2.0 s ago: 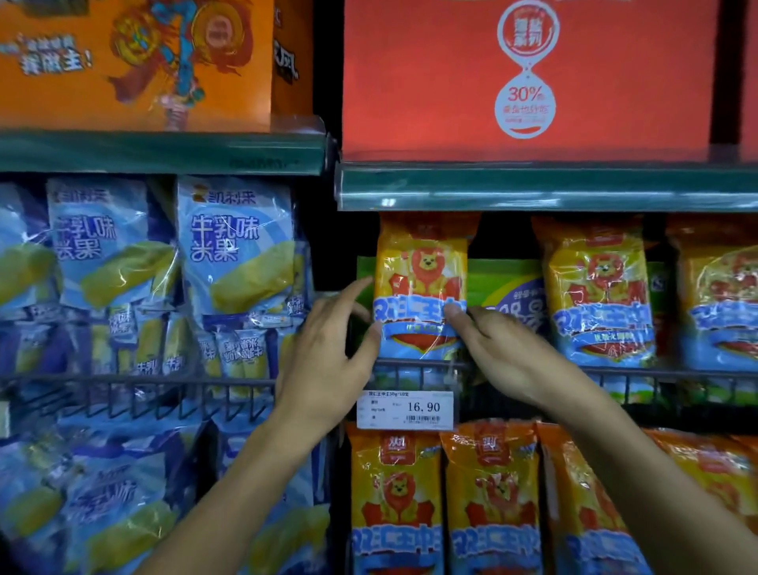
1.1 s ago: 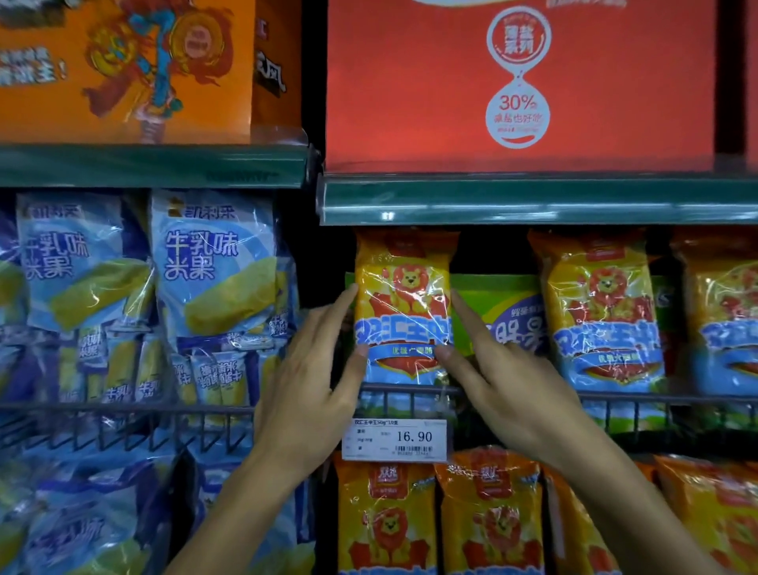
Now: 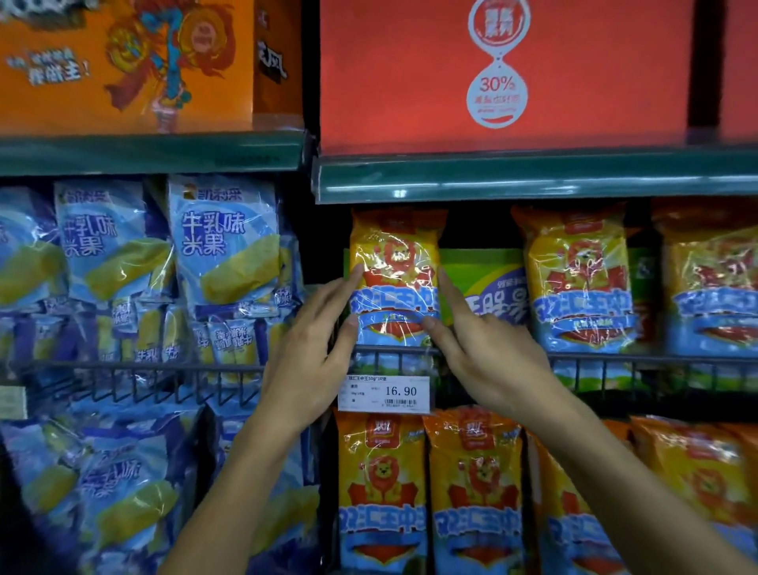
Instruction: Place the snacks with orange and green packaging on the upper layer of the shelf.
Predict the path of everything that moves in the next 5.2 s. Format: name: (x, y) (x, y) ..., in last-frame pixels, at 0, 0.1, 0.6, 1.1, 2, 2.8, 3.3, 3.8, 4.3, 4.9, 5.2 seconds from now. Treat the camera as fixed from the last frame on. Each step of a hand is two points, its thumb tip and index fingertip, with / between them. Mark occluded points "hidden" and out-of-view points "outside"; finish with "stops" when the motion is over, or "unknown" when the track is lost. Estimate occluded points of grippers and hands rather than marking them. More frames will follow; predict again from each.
orange lion sausage pack: (580, 296) (580, 296) (577, 294) (573, 264) (516, 298) (517, 293) (509, 298) stops
orange lion sausage pack: (713, 296) (713, 296) (713, 296) (713, 296) (713, 296) (713, 296) (713, 296) (693, 297) (707, 289) (642, 295) (645, 290)
left hand: (356, 315)/(360, 264) (357, 317)/(363, 271) (541, 307)/(512, 257) (545, 262)/(517, 215) (490, 314)/(489, 282) (499, 308)/(503, 259) (500, 324)/(499, 277) (691, 312)/(657, 258) (713, 303)/(698, 276) (643, 306)/(617, 278) (643, 295)/(614, 264)
right hand: (427, 318)/(445, 260) (419, 319)/(441, 263) (620, 311)/(632, 282) (615, 287)/(609, 261) (548, 318)/(562, 265) (546, 309)/(566, 244) (608, 316)/(602, 270) outside outside (730, 321)/(723, 262) (729, 308)/(732, 250)

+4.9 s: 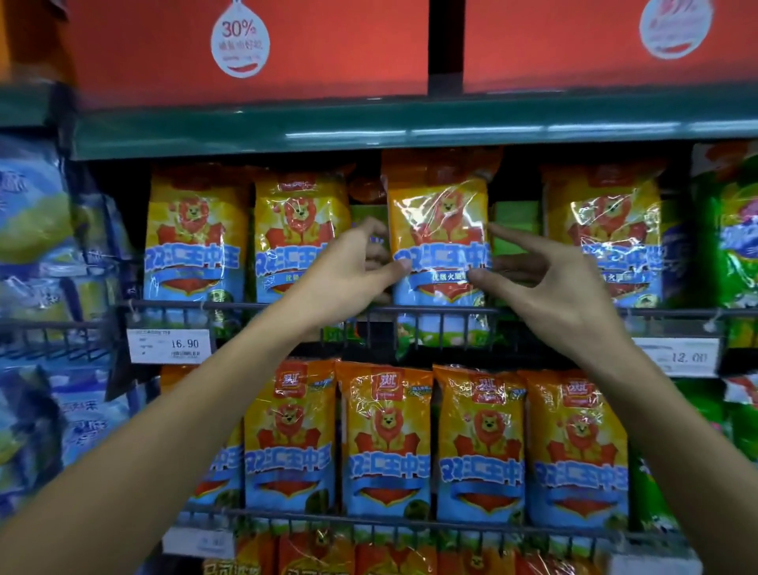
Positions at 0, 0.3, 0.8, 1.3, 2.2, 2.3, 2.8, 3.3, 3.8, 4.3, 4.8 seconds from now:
orange lion sausage pack: (441, 251) (441, 246) (428, 254) (430, 254) (417, 253) stops
orange lion sausage pack: (606, 251) (606, 251) (606, 251) (606, 251) (598, 251) (599, 249) (563, 252) (556, 260) (574, 259) (566, 257) (564, 259)
left hand: (412, 260)/(397, 234) (412, 250)/(396, 220) (397, 263)/(386, 222) (415, 290)/(422, 232) (575, 252)/(535, 228) (577, 251)/(540, 225) (548, 245)/(514, 204) (530, 278)/(517, 222) (599, 302)/(587, 233) (600, 308)/(590, 239) (684, 293)/(677, 245)
right hand: (470, 273)/(487, 217) (469, 260)/(490, 204) (456, 274)/(473, 218) (445, 279)/(440, 213) (624, 274)/(653, 241) (625, 273)/(653, 241) (604, 263)/(615, 233) (599, 271)/(608, 247) (611, 279)/(613, 218) (617, 278)/(599, 233) outside

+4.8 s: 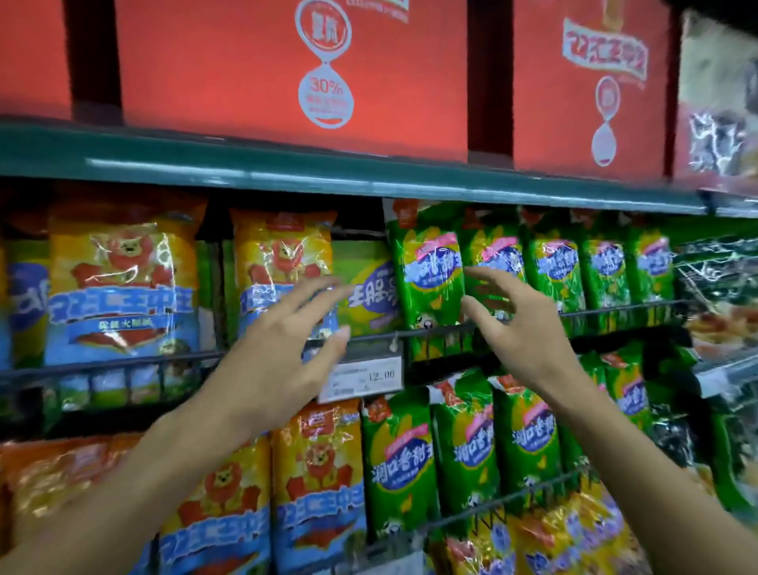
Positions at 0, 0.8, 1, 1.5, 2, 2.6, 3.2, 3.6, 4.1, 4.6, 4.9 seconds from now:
green corn sausage pack: (431, 280) (404, 284) (402, 284) (408, 283) (400, 283) stops
green corn sausage pack: (497, 267) (497, 267) (497, 267) (497, 267) (497, 279) (488, 279) stops
left hand: (344, 325)/(351, 282) (399, 293)/(370, 247) (397, 303)/(377, 247) (458, 310)/(442, 278) (517, 305)/(497, 256) (494, 290)/(474, 249) (500, 295)/(496, 244) (509, 308)/(494, 264) (506, 301)/(492, 259) (511, 308)/(498, 260) (520, 311)/(500, 261)
right hand: (461, 301)/(464, 269) (445, 299)/(446, 273) (454, 307)/(454, 270) (490, 300)/(484, 271) (523, 289)/(521, 266) (517, 288)/(520, 265) (515, 294)/(523, 254) (519, 299)/(516, 257) (520, 287)/(518, 257) (517, 296)/(507, 253) (524, 307)/(508, 265)

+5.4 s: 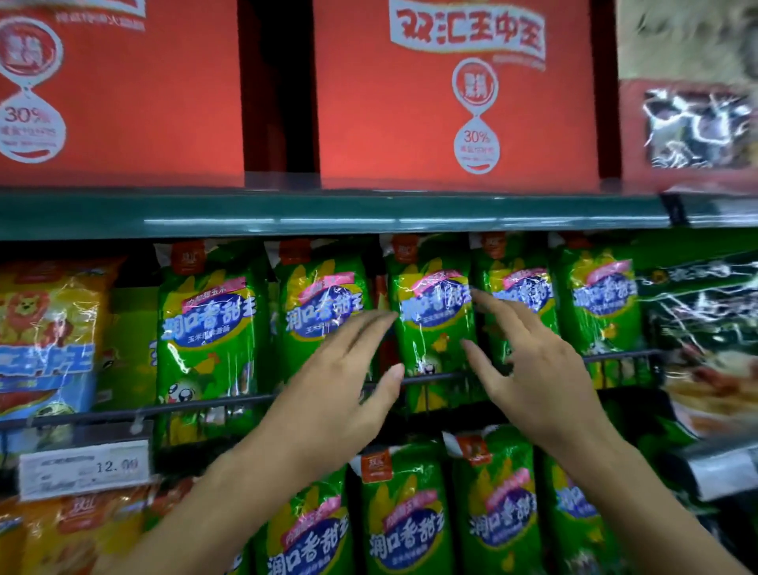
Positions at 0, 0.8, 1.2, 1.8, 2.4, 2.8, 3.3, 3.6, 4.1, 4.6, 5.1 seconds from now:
green corn sausage pack: (521, 302) (521, 302) (521, 302) (521, 302) (519, 310) (503, 315) stops
left hand: (406, 362)/(398, 300) (406, 327)/(385, 267) (440, 363)/(442, 308) (450, 374)/(427, 315) (544, 345)/(510, 307) (518, 365)/(498, 321) (541, 337)/(538, 288) (546, 346)/(535, 295) (541, 367)/(521, 319) (551, 389)/(522, 335) (610, 553)/(583, 489)
right hand: (462, 348)/(473, 296) (468, 332)/(471, 302) (473, 361)/(471, 335) (501, 352)/(495, 327) (551, 333)/(551, 309) (553, 340)/(550, 322) (576, 325)/(581, 273) (580, 340)/(579, 282) (592, 349)/(588, 299) (603, 373)/(596, 321) (674, 524)/(660, 470)

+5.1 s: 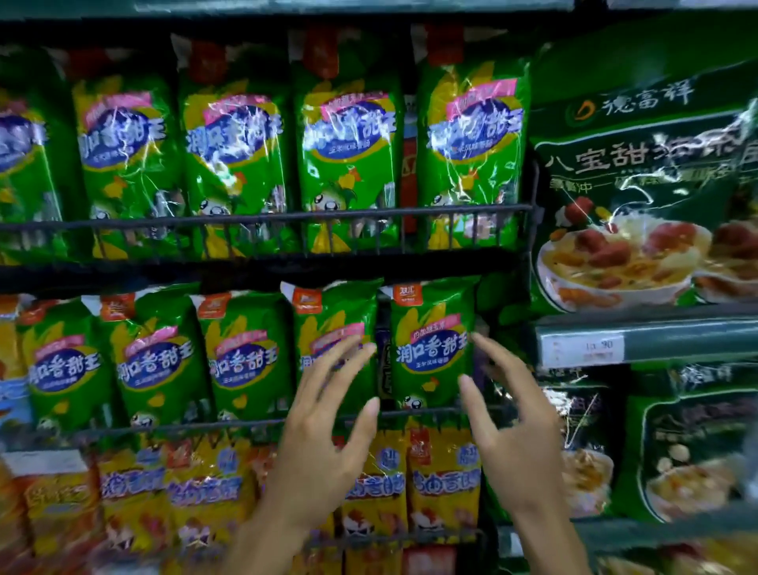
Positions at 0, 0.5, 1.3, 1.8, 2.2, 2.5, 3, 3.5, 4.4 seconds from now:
green corn sausage pack: (334, 344) (334, 344) (334, 344) (336, 351) (340, 351) (346, 353) (346, 342) (349, 352) (349, 352)
left hand: (378, 393)/(376, 340) (427, 416)/(393, 355) (440, 403)/(409, 347) (320, 411)/(296, 358) (325, 417)/(312, 363) (328, 421)/(317, 361) (349, 393)/(334, 329) (248, 420)/(222, 369) (240, 430)/(241, 376)
right hand: (464, 380)/(474, 332) (459, 385)/(477, 352) (461, 380)/(486, 341) (350, 395)/(375, 354) (367, 376)/(370, 352) (372, 382)/(390, 349) (346, 353)/(364, 308) (284, 415)/(299, 365) (240, 432)/(255, 370)

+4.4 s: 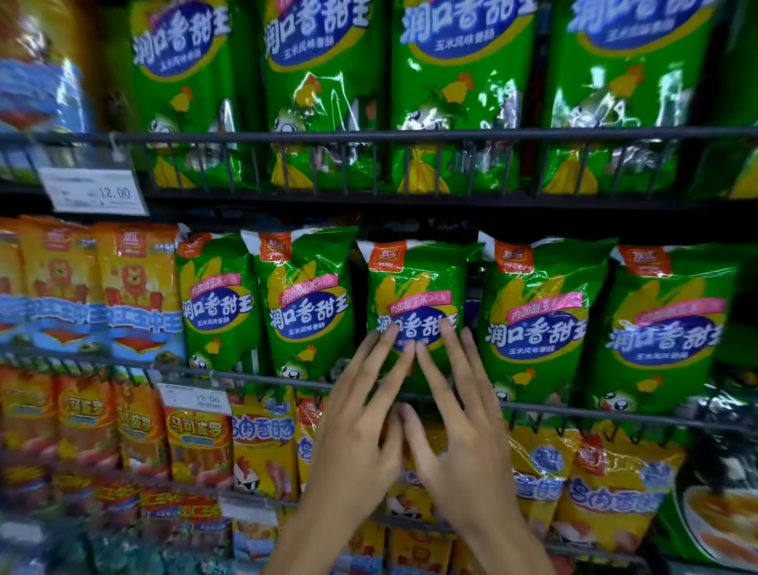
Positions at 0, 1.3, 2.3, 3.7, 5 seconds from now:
left hand: (401, 402)/(407, 341) (265, 381)/(271, 319) (282, 380)/(283, 313) (312, 374)/(308, 302) (153, 369)/(165, 313)
right hand: (404, 404)/(427, 336) (298, 339)/(354, 306) (302, 346)/(326, 296) (355, 328)/(399, 276) (230, 332)/(268, 309)

